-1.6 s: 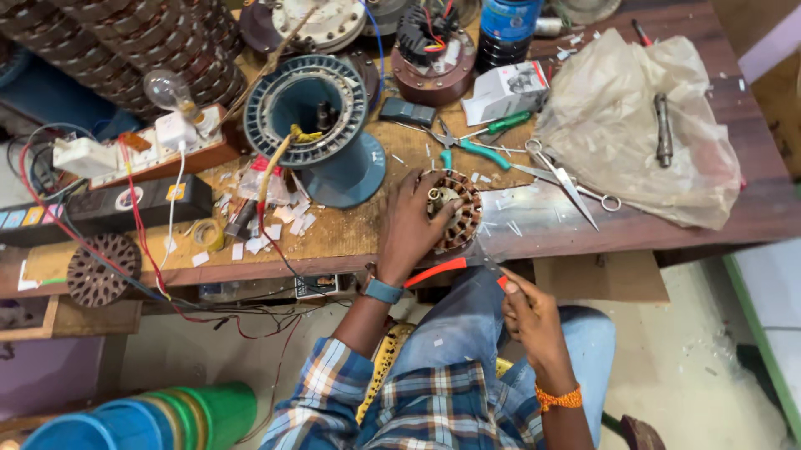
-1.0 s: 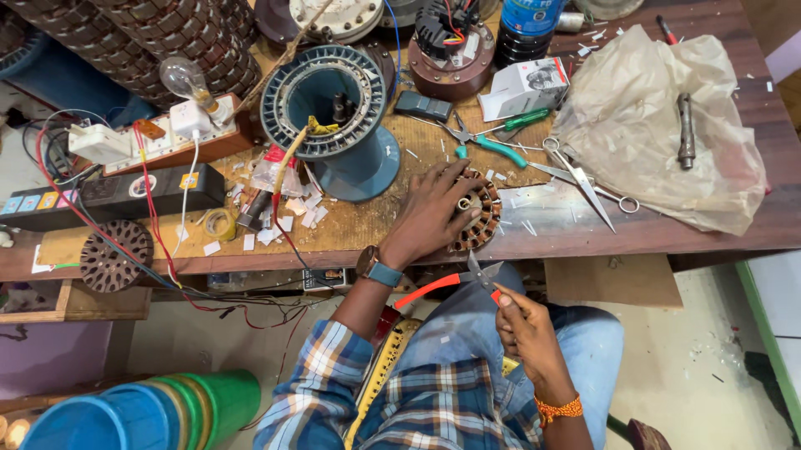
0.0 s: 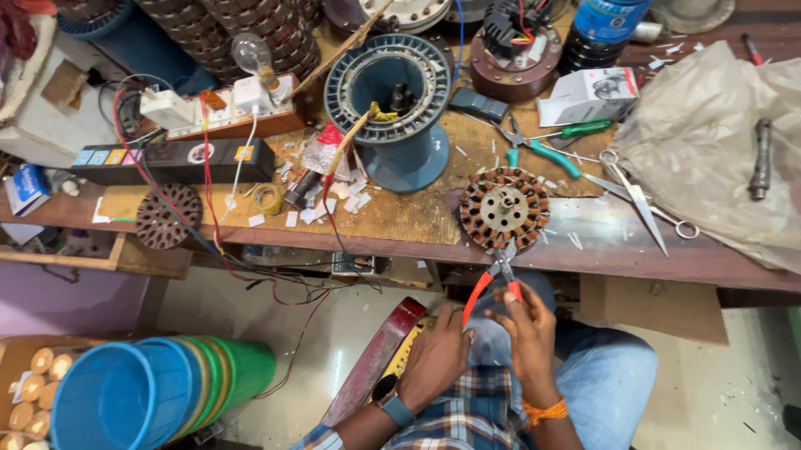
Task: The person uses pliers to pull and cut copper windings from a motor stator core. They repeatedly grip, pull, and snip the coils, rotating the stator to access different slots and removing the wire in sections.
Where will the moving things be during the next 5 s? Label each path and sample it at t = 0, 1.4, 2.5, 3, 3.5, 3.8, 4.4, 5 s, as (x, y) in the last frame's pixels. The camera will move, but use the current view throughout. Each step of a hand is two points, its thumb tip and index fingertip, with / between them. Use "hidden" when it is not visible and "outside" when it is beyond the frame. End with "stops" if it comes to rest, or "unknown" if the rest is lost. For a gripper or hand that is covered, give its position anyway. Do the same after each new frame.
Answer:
red-handled cutting pliers: (502, 264) (536, 301) (517, 274) (511, 271) (508, 272) (540, 299) (528, 313) (516, 267)
left hand: (471, 333)/(461, 321) (505, 311)/(501, 341) (461, 314)/(452, 285) (495, 342)/(473, 343) (474, 305)/(471, 289) (500, 316)/(504, 341) (477, 315)/(464, 336) (521, 202)/(522, 168)
right hand: (513, 294)/(509, 279) (549, 332)/(553, 308) (522, 323)/(532, 289) (517, 298)/(487, 296) (503, 295)/(484, 299) (527, 313)/(524, 305) (541, 352)/(547, 325) (537, 298)/(530, 276)

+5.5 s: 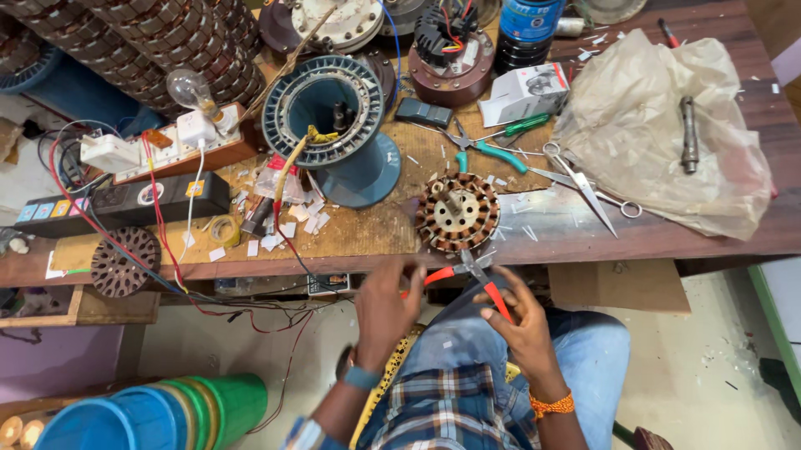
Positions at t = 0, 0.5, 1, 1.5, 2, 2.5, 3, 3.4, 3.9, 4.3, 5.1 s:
red-handled cutting pliers: (472, 266) (474, 264) (465, 263) (475, 297) (472, 283) (455, 286) (463, 273) (467, 274) (458, 276) (464, 281) (496, 281)
left hand: (423, 271)/(415, 262) (460, 338)/(457, 334) (433, 253)/(417, 211) (470, 192)/(444, 180) (455, 318)/(474, 324) (458, 242)/(444, 183) (474, 219)/(471, 197) (412, 302)/(406, 293) (430, 328)/(420, 328) (427, 306)/(423, 297) (434, 295)/(424, 275)
right hand: (484, 313)/(494, 271) (485, 290)/(457, 285) (451, 287)/(447, 287) (473, 318)/(476, 306) (484, 308)/(481, 289) (468, 312)/(463, 294) (478, 304)/(471, 286) (475, 315)/(478, 285) (458, 298)/(443, 303) (447, 294)/(455, 293) (515, 307)/(512, 288)

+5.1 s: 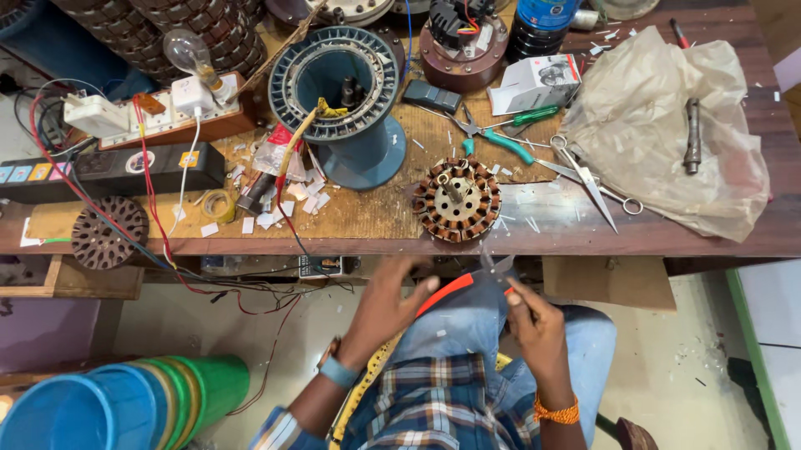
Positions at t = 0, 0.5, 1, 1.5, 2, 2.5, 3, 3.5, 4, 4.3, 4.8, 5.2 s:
round copper-wound motor stator: (457, 200) (467, 207) (466, 209) (467, 210) (463, 204) (463, 204) (463, 204) (463, 204) (463, 204) (464, 202) (466, 214) (465, 215)
red-handled cutting pliers: (493, 271) (482, 262) (471, 266) (462, 259) (465, 259) (461, 263) (454, 272) (466, 288) (476, 278) (473, 288) (478, 282) (475, 280)
left hand: (433, 282)/(422, 261) (471, 196)/(468, 158) (465, 202)/(477, 164) (475, 198)/(485, 162) (428, 328)/(422, 302) (407, 300)/(404, 289) (414, 310)/(412, 295) (468, 318)/(474, 344) (434, 249)/(415, 187) (482, 192)/(490, 160) (486, 197)/(484, 172) (485, 198)/(489, 180)
right hand: (511, 297)/(508, 279) (503, 286)/(491, 278) (487, 288)/(483, 280) (482, 284)/(475, 277) (477, 296)/(472, 279) (464, 290)/(422, 285) (431, 283)/(434, 289) (477, 306)/(478, 288) (500, 307)/(484, 292) (483, 323)/(490, 302) (502, 308)/(488, 292) (500, 302)/(482, 289)

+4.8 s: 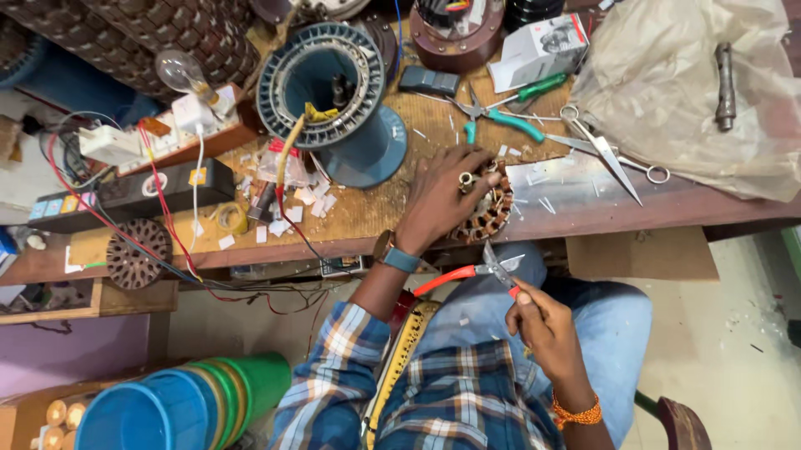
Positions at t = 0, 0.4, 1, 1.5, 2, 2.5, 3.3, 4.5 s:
red-handled cutting pliers: (496, 267) (493, 266) (482, 252) (479, 254) (470, 250) (472, 257) (541, 270) (483, 258)
left hand: (495, 181)/(491, 154) (493, 182)/(497, 161) (507, 193)/(515, 173) (426, 264)/(419, 251) (455, 316)/(442, 297) (445, 314)/(442, 306) (462, 213)/(449, 176) (487, 195)/(471, 119)
right hand: (522, 293)/(508, 276) (521, 286)/(502, 273) (493, 277)/(492, 266) (495, 294)/(496, 263) (475, 278)/(439, 279) (452, 266)/(456, 284) (550, 297)/(533, 281) (498, 281)/(490, 265)

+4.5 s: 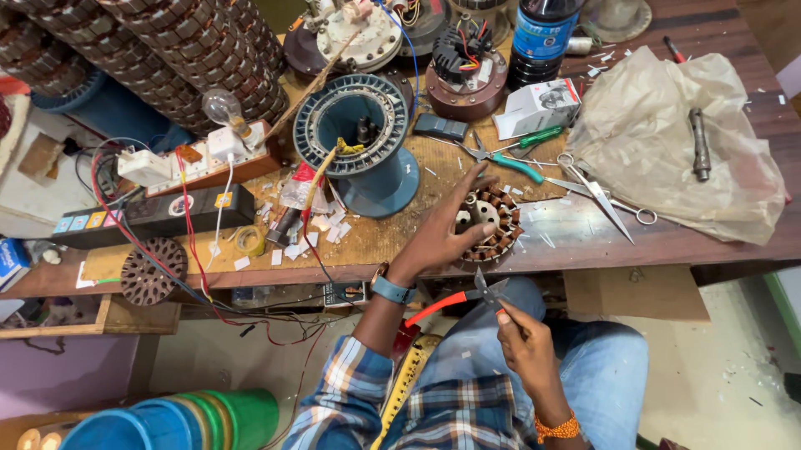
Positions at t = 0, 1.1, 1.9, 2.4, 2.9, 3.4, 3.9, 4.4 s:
red-handled cutting pliers: (486, 294) (486, 281) (480, 283) (478, 273) (478, 295) (529, 297) (511, 301) (474, 283)
left hand: (494, 230)/(481, 162) (433, 259)/(425, 239) (455, 343)/(451, 332) (425, 307)/(416, 315) (436, 310)/(436, 296) (490, 320)/(496, 325) (464, 300)/(467, 308) (473, 231)/(478, 200)
right hand: (501, 316)/(493, 301) (504, 316)/(501, 293) (488, 313)/(491, 296) (482, 297)/(443, 300) (471, 308)/(487, 306) (529, 320)/(513, 305) (528, 323)/(523, 303) (489, 306)/(481, 290)

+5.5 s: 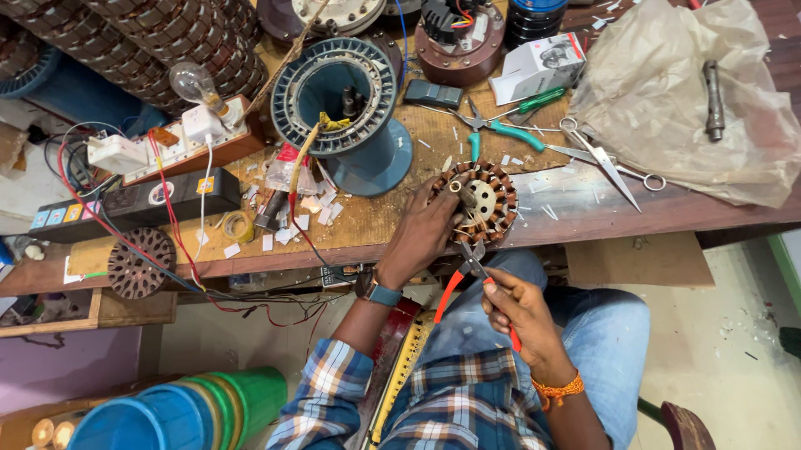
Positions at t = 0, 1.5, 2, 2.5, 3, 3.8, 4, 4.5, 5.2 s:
round copper-wound motor stator: (477, 202) (473, 193) (473, 193) (477, 193) (478, 190) (484, 181) (454, 188) (462, 199) (470, 204)
red-handled cutting pliers: (472, 261) (481, 258) (499, 268) (660, 98) (642, 109) stops
teal-handled needle-nose pliers: (477, 122) (477, 122) (477, 122) (477, 122) (477, 122) (477, 122) (477, 122) (477, 122) (490, 111)
left hand: (460, 219)/(458, 193) (468, 313)/(469, 297) (448, 256)/(442, 230) (473, 200)/(461, 162) (487, 176)/(467, 180) (385, 209)/(360, 186) (429, 234)/(401, 172) (474, 257)/(449, 160) (485, 254)/(458, 160)
right hand: (490, 286)/(479, 269) (481, 280)/(453, 288) (504, 296)/(519, 273) (692, 132)/(719, 113) (611, 252)/(599, 248) (465, 226)/(492, 132) (461, 237)/(448, 157) (503, 138)/(489, 83) (499, 115)/(497, 84)

